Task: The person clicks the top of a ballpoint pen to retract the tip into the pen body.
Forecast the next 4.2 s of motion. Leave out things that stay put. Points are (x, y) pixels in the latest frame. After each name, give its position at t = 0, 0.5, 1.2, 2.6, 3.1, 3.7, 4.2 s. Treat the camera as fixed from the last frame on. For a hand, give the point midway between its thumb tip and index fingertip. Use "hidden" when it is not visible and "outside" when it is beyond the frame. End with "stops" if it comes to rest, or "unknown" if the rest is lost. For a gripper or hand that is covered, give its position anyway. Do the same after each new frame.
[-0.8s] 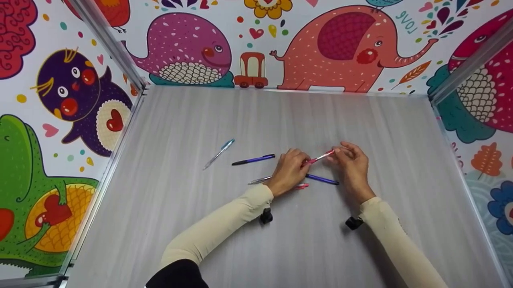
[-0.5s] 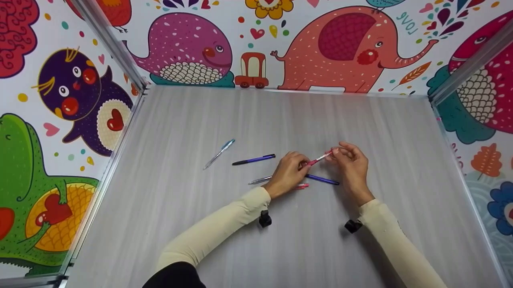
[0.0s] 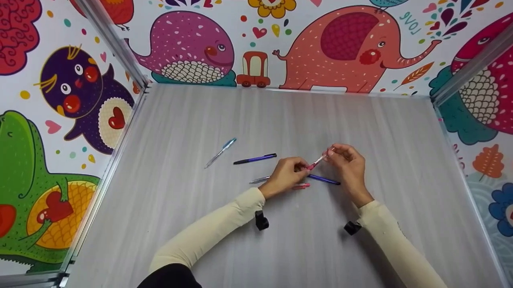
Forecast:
red and clear ballpoint pen: (319, 160) (316, 166) (313, 175) (304, 180) (303, 181) (302, 174) (302, 174)
left hand: (310, 174) (311, 181) (312, 192) (304, 194) (302, 195) (296, 190) (294, 187)
right hand: (329, 153) (324, 155) (316, 161) (306, 166) (305, 167) (308, 167) (311, 168)

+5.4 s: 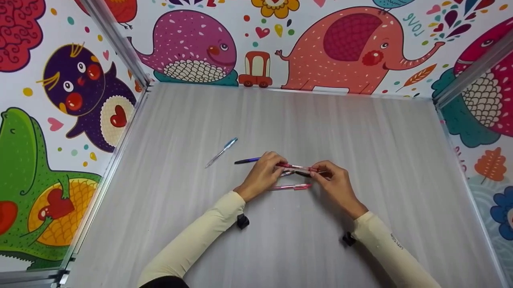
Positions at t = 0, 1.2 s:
red and clear ballpoint pen: (298, 168) (308, 162)
left hand: (286, 170) (296, 161)
right hand: (310, 175) (320, 169)

